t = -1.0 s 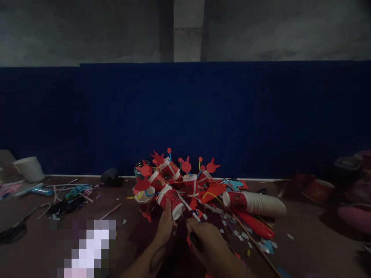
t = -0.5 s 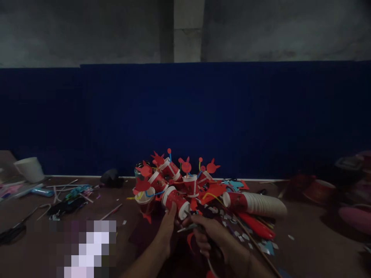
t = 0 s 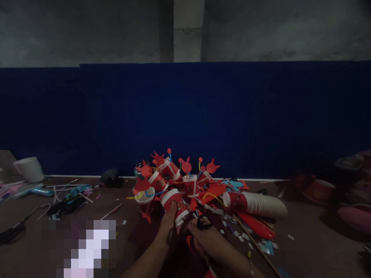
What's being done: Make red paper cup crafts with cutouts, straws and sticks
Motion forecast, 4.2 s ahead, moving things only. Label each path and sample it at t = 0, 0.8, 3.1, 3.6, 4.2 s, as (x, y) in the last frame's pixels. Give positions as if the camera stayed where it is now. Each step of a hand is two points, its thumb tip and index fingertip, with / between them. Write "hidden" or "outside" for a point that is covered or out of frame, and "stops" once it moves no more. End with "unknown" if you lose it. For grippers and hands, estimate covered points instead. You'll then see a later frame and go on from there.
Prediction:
left hand: (176, 199)/(181, 201) (181, 204)/(182, 205) (168, 197)/(177, 202) (179, 204)/(189, 209) (187, 212)/(184, 204)
right hand: (190, 221)/(186, 237) (189, 222)/(193, 232) (207, 223)/(195, 216) (194, 217)/(190, 218) (189, 217)/(189, 223)

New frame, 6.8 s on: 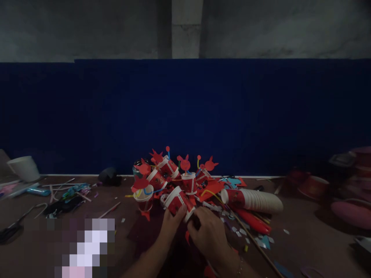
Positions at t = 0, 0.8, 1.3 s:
left hand: (185, 204)/(184, 202) (184, 205)/(183, 202) (175, 200)/(181, 203)
right hand: (195, 219)/(192, 221) (195, 221)/(192, 223) (208, 214)/(207, 217)

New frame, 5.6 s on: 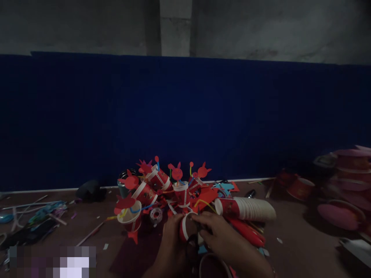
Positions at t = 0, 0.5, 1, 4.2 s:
red paper cup: (188, 227) (183, 222) (180, 218) hidden
right hand: (204, 230)/(186, 217) (211, 227)/(192, 218) (202, 228)/(194, 227) (195, 208)/(190, 205)

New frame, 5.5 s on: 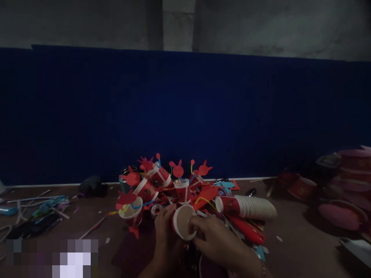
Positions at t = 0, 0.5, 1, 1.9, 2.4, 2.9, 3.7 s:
red paper cup: (184, 222) hidden hidden (193, 230) (185, 222) (175, 211) (168, 209)
long wooden stick: hidden (249, 253) (246, 249) (208, 204) (183, 218) (185, 219) (221, 175)
right hand: (199, 236)/(191, 237) (221, 220)/(220, 225) (230, 225)/(228, 226) (209, 206)/(206, 207) (193, 227)/(187, 224) (193, 226)/(187, 228) (232, 196)/(233, 203)

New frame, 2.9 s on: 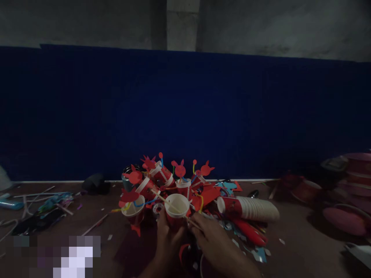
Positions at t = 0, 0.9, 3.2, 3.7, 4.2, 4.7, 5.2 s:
red paper cup: (176, 211) (169, 208) (187, 223) (190, 227) (179, 211) (186, 217) (185, 218)
long wooden stick: (187, 219) (224, 175) (181, 225) (177, 257) (178, 232) (178, 206) (175, 209)
left hand: (183, 219)/(172, 205) (179, 213)/(168, 201) (188, 230)/(177, 210) (186, 226)/(182, 213) (186, 222)/(175, 204) (199, 237)/(187, 207) (197, 232)/(185, 207)
right hand: (195, 226)/(189, 227) (234, 197)/(236, 204) (210, 236)/(199, 239) (208, 244)/(196, 238) unknown

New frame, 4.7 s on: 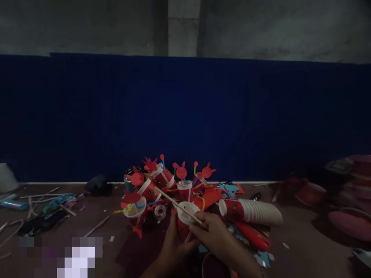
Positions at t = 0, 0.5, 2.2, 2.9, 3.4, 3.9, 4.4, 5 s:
red paper cup: (187, 219) (187, 220) hidden (178, 215) (161, 223) (163, 218) stops
long wooden stick: (179, 206) (176, 211) (182, 217) hidden (212, 233) (237, 244) stops
bent yellow straw: (203, 202) (203, 202) (203, 202) (203, 202) (203, 202) (202, 207) (201, 211) (192, 217)
right hand: (191, 229)/(188, 230) (193, 229)/(189, 230) (194, 234)/(192, 236) (208, 206)/(207, 213) (224, 227)/(224, 232) (205, 211)/(199, 211) (201, 219)/(197, 222) (224, 205)/(219, 204)

